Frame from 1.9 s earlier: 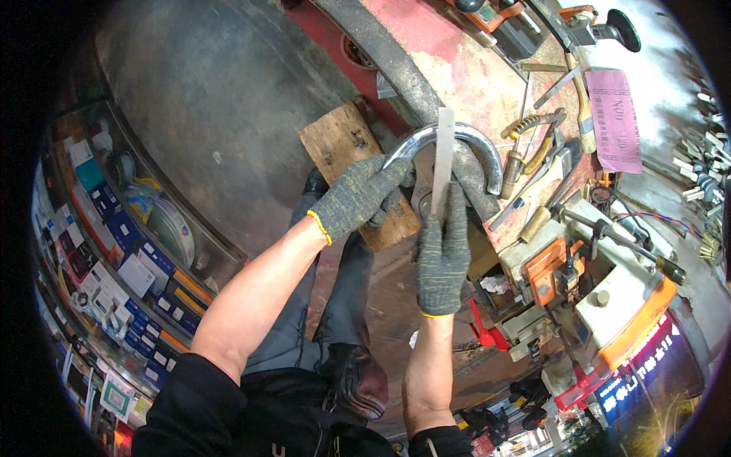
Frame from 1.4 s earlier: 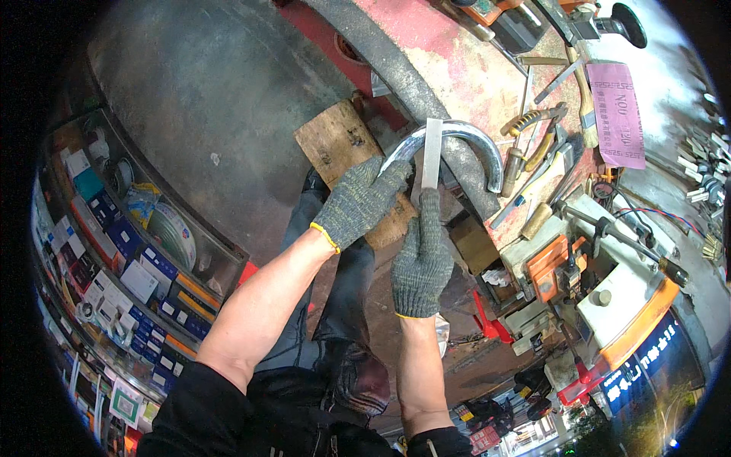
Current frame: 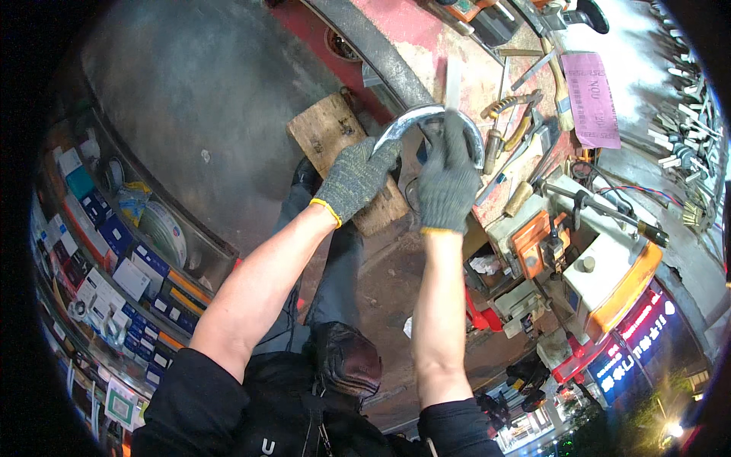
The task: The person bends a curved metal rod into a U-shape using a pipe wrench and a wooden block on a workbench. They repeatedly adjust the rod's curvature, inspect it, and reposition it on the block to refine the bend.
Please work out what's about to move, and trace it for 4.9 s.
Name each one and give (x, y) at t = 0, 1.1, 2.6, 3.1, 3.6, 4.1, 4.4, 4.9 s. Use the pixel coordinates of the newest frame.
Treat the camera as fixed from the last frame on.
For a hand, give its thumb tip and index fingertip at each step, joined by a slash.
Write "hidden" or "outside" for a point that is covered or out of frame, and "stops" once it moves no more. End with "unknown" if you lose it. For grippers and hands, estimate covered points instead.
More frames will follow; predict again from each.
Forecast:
flat file with yellow and black handle: (452, 109) (528, 159) (519, 183) stops
narrow dark metal file: (506, 169) hidden (519, 109) (467, 131) (494, 120) (478, 101) (476, 100) (496, 107)
left hand: (396, 155)/(388, 154) (373, 170)/(387, 151) (395, 158)/(391, 154) (383, 163)/(393, 155) (391, 160)/(394, 156) (399, 153)/(393, 158) (395, 156)/(392, 158) (392, 158)/(395, 156)
right hand: (431, 154)/(440, 129) (512, 149)/(514, 148) (530, 119)/(529, 106) (480, 144)/(469, 119) (477, 115)/(479, 110) (459, 104)/(463, 99) (445, 110)/(452, 103) (456, 108)/(463, 105)

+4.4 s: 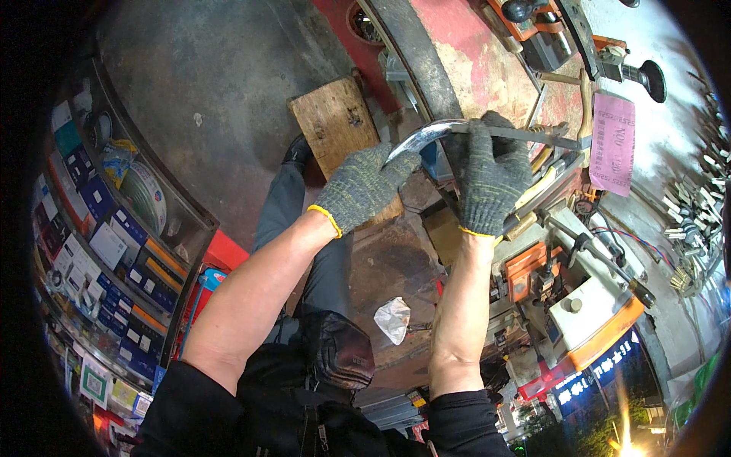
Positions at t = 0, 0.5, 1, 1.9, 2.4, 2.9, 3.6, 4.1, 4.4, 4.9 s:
curved chrome faucet spout: (443, 127) (445, 126) (443, 124) (441, 153) (360, 226) (374, 331) (464, 303) (512, 291) (523, 282) (522, 273)
narrow dark metal file: (517, 135) (532, 147) (528, 147) (567, 190) hidden hidden hidden hidden hidden hidden
left hand: (407, 164)/(402, 164) (403, 165)/(405, 162) (413, 163)/(402, 166) (407, 231)/(389, 237) (376, 356)/(354, 342) (396, 400)/(398, 391) (467, 362)/(462, 360) (510, 340)/(507, 341) (525, 322)/(523, 322) (519, 310)/(514, 307)
right hand: (473, 128)/(480, 120) (484, 128)/(490, 124) (479, 132)/(483, 126) (582, 201)/(554, 185) (412, 358)/(415, 339) (398, 415)/(397, 404) (415, 384)/(413, 380) (423, 369)/(420, 369) (437, 368)/(434, 367) (471, 367)/(466, 363)

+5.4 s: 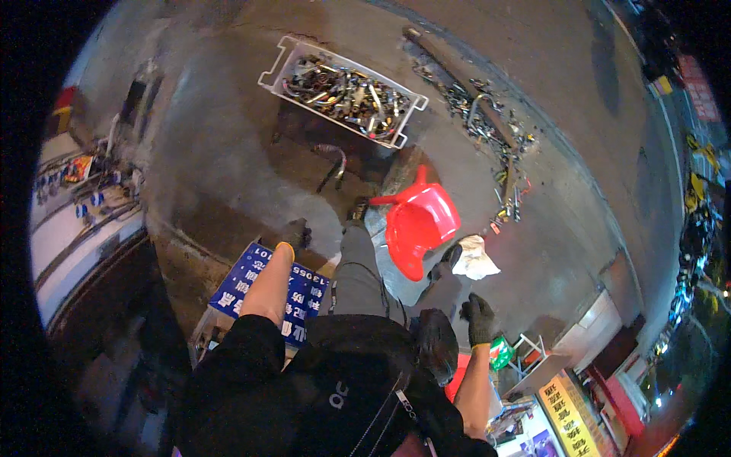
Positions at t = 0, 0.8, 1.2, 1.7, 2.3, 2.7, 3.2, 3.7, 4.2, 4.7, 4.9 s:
curved chrome faucet spout: (340, 155) (340, 155) (340, 155) (340, 155) (340, 155) (342, 154) (322, 146) (395, 93) hidden hidden hidden
left hand: (308, 218)/(309, 227) (331, 250)/(325, 252) (360, 195)/(358, 201) (333, 176)/(330, 180) (343, 172)/(330, 169) (347, 164)/(330, 160) (332, 172)/(320, 168) (376, 108)/(371, 100) (426, 91)/(424, 84) (460, 132)/(464, 131) (459, 131)/(463, 128)
right hand: (474, 297)/(469, 296) (527, 191)/(518, 199) (504, 190)/(498, 189) (524, 153)/(518, 153) (539, 175)/(538, 171) (551, 173)/(552, 170) (545, 172)/(545, 169) (538, 186)/(539, 182) (501, 201)/(501, 198) (479, 180)/(476, 180) (476, 174)/(473, 176)

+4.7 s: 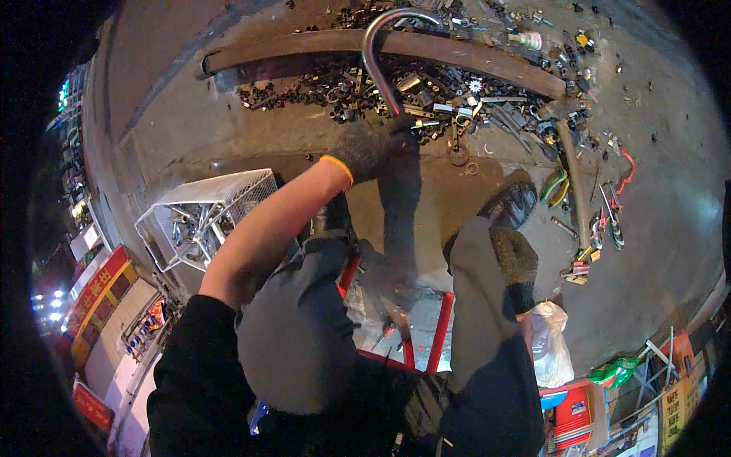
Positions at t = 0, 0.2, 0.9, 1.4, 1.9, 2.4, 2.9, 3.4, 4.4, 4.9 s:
small cylindrical metal fitting: (427, 123) (420, 116) (433, 139) (469, 166) (470, 162) (466, 164) (470, 171) (475, 166) (464, 172) (362, 148)
left hand: (395, 150)/(407, 138) (399, 144)/(408, 127) (424, 154)/(421, 147) (453, 184)/(457, 176) (462, 192)/(474, 172) (463, 194)/(472, 174) (463, 204)/(469, 189) (461, 198)/(468, 196) (461, 206)/(468, 184) (383, 201)/(386, 184)
right hand: (498, 236)/(496, 230) (489, 220)/(489, 218) (486, 223)/(490, 215) (486, 190)/(482, 181) (490, 201)/(489, 190) (486, 203)/(487, 193) (482, 211)/(482, 192) (475, 201)/(478, 179) (467, 202)/(459, 200) (469, 224)/(463, 207)

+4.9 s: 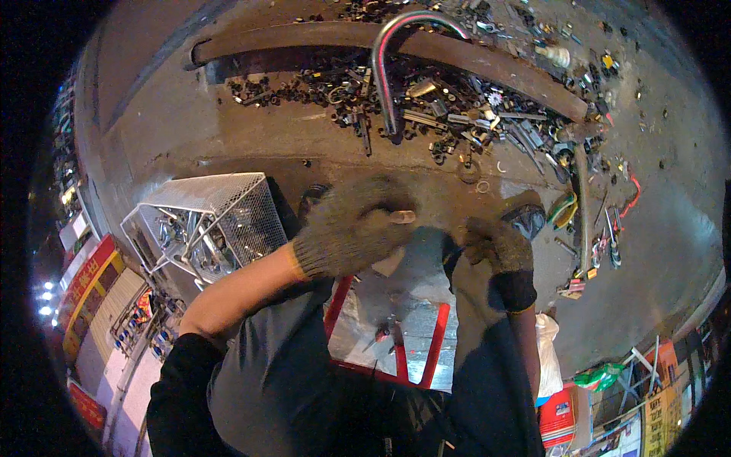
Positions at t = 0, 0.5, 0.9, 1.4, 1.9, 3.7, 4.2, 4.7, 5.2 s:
left hand: (393, 228)/(397, 208) (162, 274)/(163, 261) (198, 255)/(198, 254) (200, 262)/(192, 257) (144, 290)/(133, 272) (125, 285)/(122, 258) (381, 122)/(386, 110) (429, 101)/(441, 65) (435, 96)/(444, 67)
right hand: (476, 244)/(470, 226) (506, 230)/(503, 223) (528, 210)/(516, 209) (509, 211)/(497, 207) (529, 343)/(533, 321) (549, 325)/(551, 316) (448, 154)/(461, 120) (453, 214)/(454, 190) (464, 212)/(465, 197)

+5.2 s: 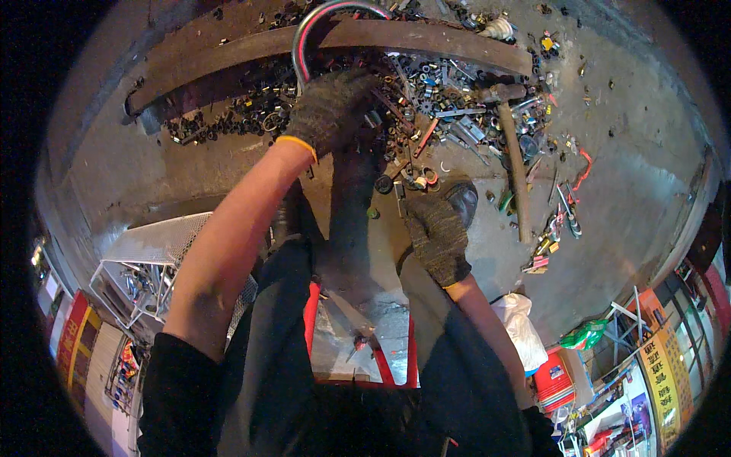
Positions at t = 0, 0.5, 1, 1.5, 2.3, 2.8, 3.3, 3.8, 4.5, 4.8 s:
long J-shaped chrome spout: (306, 24) (306, 24) (306, 24) (306, 24) (306, 24) (306, 24) (306, 24) (251, 27) (195, 52) (197, 49)
left hand: (368, 109)/(375, 77) (355, 180)/(370, 153) (352, 194)/(366, 165) (340, 198)/(356, 167) (344, 193)/(354, 166) (345, 193)/(356, 166) (349, 203)/(361, 176) (297, 118)/(305, 94) (323, 135)/(322, 102) (219, 88)/(201, 87)
right hand: (413, 219)/(412, 204) (414, 142)/(418, 114) (437, 109)/(439, 96) (444, 128)/(444, 115) (452, 151)/(442, 133) (451, 145)/(446, 124) (437, 204)/(435, 187) (432, 205)/(435, 187) (438, 204)/(440, 190) (439, 204)/(440, 189)

